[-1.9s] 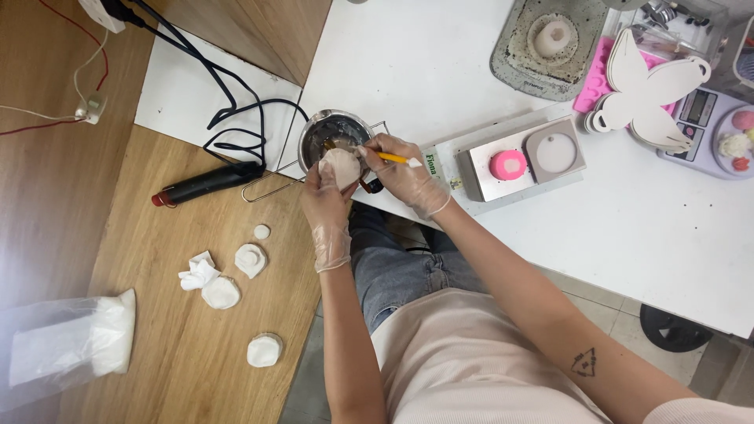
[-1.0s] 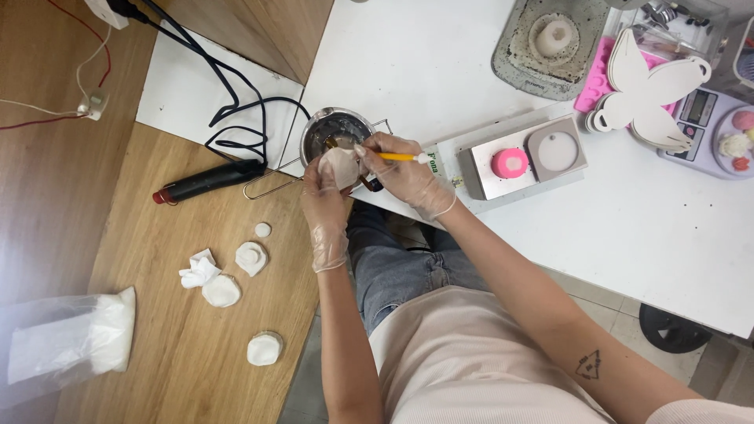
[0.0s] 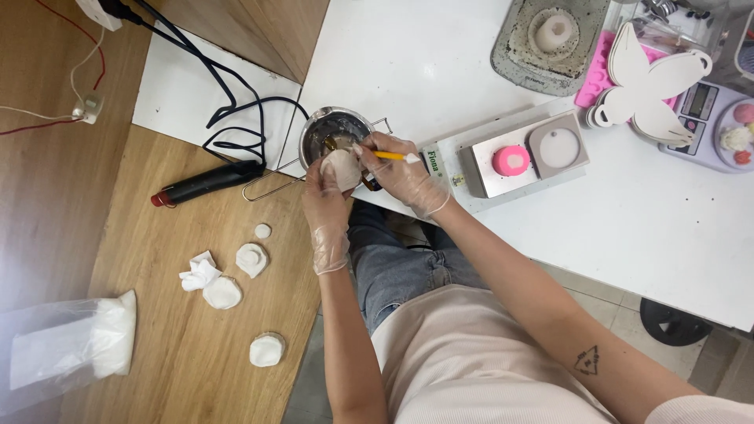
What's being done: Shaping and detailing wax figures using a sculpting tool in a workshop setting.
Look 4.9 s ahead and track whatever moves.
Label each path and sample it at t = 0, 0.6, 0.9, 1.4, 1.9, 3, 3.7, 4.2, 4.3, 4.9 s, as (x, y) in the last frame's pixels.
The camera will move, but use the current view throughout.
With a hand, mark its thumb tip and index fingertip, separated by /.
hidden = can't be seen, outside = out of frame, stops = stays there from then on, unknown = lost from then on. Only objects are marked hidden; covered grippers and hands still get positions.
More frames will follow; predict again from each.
white shell-shaped wax piece: (341, 170) (339, 166) (345, 169) (370, 209) (339, 184) (349, 186) (332, 171) (332, 177) stops
yellow sculpting tool: (385, 154) (391, 158) (407, 156) (483, 219) (414, 195) (388, 210) (380, 187) (375, 172) stops
left hand: (327, 165)/(325, 155) (328, 164)/(329, 151) (332, 170)/(332, 157) (362, 216)/(344, 182) (323, 179)/(339, 165) (331, 182)/(349, 175) (316, 167)/(328, 159) (316, 171)/(330, 170) (316, 170)/(330, 169) (322, 165)/(333, 164)
right hand: (357, 150)/(363, 153) (360, 154)/(363, 158) (376, 147)/(373, 152) (437, 205)/(437, 194) (379, 192)/(382, 183) (358, 198)/(363, 191) (347, 178)/(351, 173) (344, 167)/(349, 163) (346, 166)/(350, 162) (351, 165)/(354, 163)

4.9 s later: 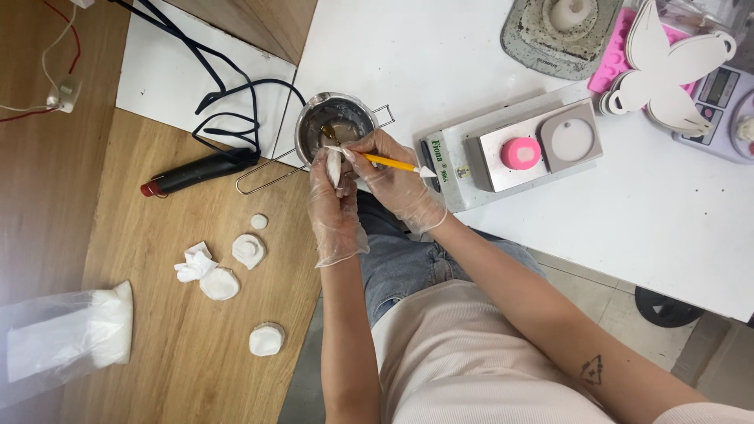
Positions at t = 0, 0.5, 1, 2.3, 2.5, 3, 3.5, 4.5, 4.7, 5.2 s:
yellow sculpting tool: (382, 160) (385, 163) (393, 159) (387, 144) (392, 144) (380, 162) (386, 145) (381, 142) (381, 155) (384, 156)
left hand: (319, 153)/(331, 151) (312, 152)/(330, 153) (316, 147)/(333, 150) (320, 140)/(324, 141) (333, 151)/(327, 144) (334, 162)/(325, 157) (331, 158)/(321, 155) (333, 159)/(321, 160) (331, 159)/(319, 159) (332, 167)/(320, 157)
right hand: (351, 155)/(354, 152) (352, 157)/(353, 153) (357, 156)/(358, 154) (357, 140)/(359, 139) (362, 140)/(363, 138) (349, 156)/(353, 151) (352, 142)/(356, 140) (350, 141)/(359, 141) (348, 147)/(359, 146) (351, 152)/(355, 149)

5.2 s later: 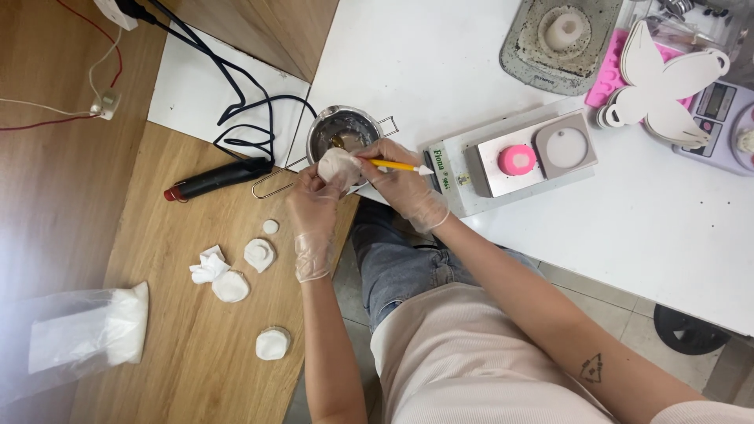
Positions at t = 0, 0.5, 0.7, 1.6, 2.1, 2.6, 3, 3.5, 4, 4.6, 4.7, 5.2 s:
yellow sculpting tool: (389, 164) (384, 161) (391, 142) (395, 156) (392, 162) (398, 160) (393, 156) (392, 162) (398, 154) (400, 140) (391, 150) (399, 144)
left hand: (340, 174)/(330, 165) (344, 177)/(333, 167) (340, 175)/(323, 161) (327, 174)/(314, 158) (325, 169)/(313, 156) (328, 169)/(318, 156) (330, 170)/(317, 151) (331, 169)/(314, 149) (328, 169)/(312, 147) (331, 175)/(319, 145) stops
right hand: (358, 160)/(362, 157) (353, 163)/(359, 158) (363, 146)/(365, 145) (368, 159)/(371, 155) (366, 162)/(373, 158) (371, 158)/(378, 156) (368, 155)/(370, 152) (366, 158)/(367, 161) (368, 154)/(368, 157) (370, 142)/(370, 145) (361, 150)/(364, 152) (368, 149)/(369, 151)

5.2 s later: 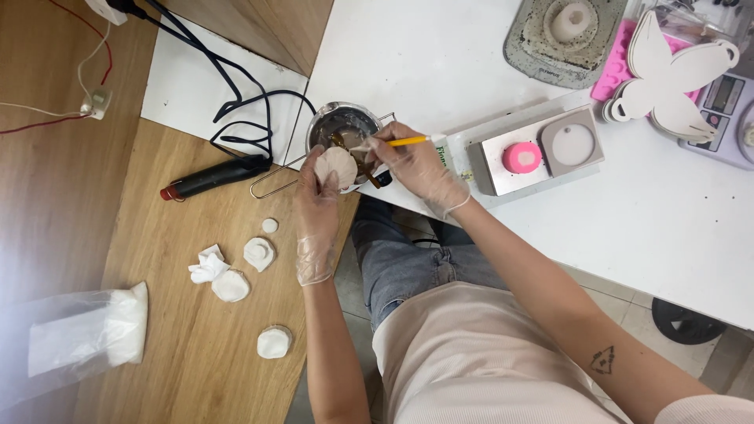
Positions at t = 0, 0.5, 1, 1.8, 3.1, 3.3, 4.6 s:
white shell-shaped wax piece: (336, 167) (332, 167) (331, 164) (342, 154) (328, 154) (321, 146) (333, 149)
yellow sculpting tool: (401, 143) (394, 148) (395, 153) (441, 116) (386, 126) (386, 111) (390, 174)
left hand: (332, 175)/(320, 148) (330, 176)/(316, 152) (329, 173)/(312, 147) (345, 182)/(328, 150) (334, 172)/(317, 153) (329, 164)/(313, 145) (324, 164)/(334, 161)
right hand: (369, 148)/(370, 150) (364, 148)/(374, 154) (366, 154)/(371, 154) (400, 101)/(396, 113) (356, 130)/(363, 137) (352, 113)/(360, 121) (353, 165)/(354, 156)

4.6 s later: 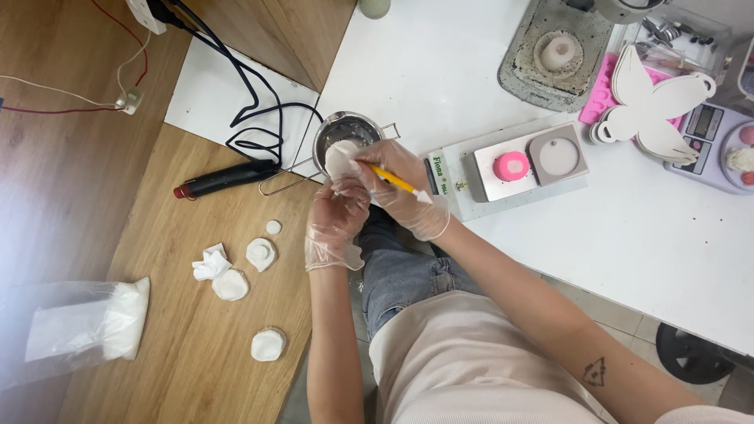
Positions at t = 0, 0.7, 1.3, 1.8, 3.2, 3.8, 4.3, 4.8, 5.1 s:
white shell-shaped wax piece: (342, 160) (345, 175) (349, 171) (342, 172) (343, 162) (339, 159) (324, 158) (284, 218) (300, 259)
yellow sculpting tool: (390, 178) (381, 197) (384, 187) (385, 188) (394, 150) (404, 168) (402, 171) (453, 174) (526, 141)
left hand: (332, 174)/(341, 171) (329, 174)/(340, 152) (320, 169)/(347, 158) (315, 163)/(337, 161) (327, 144)/(332, 149) (321, 147)/(341, 144) (303, 153)/(326, 140) (271, 215)/(276, 210) (297, 261)/(292, 254)
right hand: (357, 167)/(359, 160) (356, 185)/(362, 177) (360, 174)/(366, 167) (360, 177)/(366, 170) (368, 148)/(380, 153) (380, 160)/(385, 158) (381, 164)/(386, 161) (419, 160)/(422, 163) (492, 116)/(493, 123)

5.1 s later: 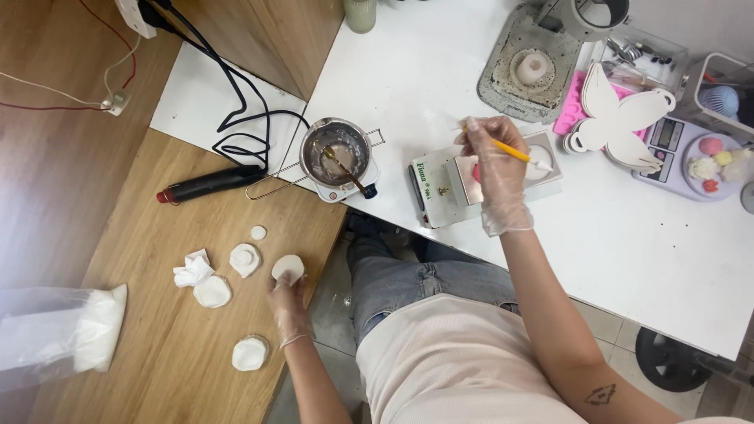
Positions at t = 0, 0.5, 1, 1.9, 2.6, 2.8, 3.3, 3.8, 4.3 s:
white shell-shaped wax piece: (287, 269) (295, 222) stops
yellow sculpting tool: (504, 147) (542, 164) (578, 183) (580, 190) (418, 182) (382, 177) (464, 138) (533, 160) (534, 166)
left hand: (285, 270)/(279, 263) (299, 231)/(272, 215) (398, 231)/(383, 198) (389, 228)/(387, 191) (323, 189)/(343, 172) (321, 186)/(343, 172) (416, 227)/(404, 199) (411, 186)/(391, 160) (408, 205)/(413, 200)
right hand: (471, 123)/(472, 130) (508, 137)/(510, 145) (544, 152)/(547, 161) (547, 162)/(547, 170) (387, 178)/(388, 174) (357, 177)/(361, 175) (424, 124)/(426, 131) (498, 138)/(498, 144) (499, 143)/(500, 151)

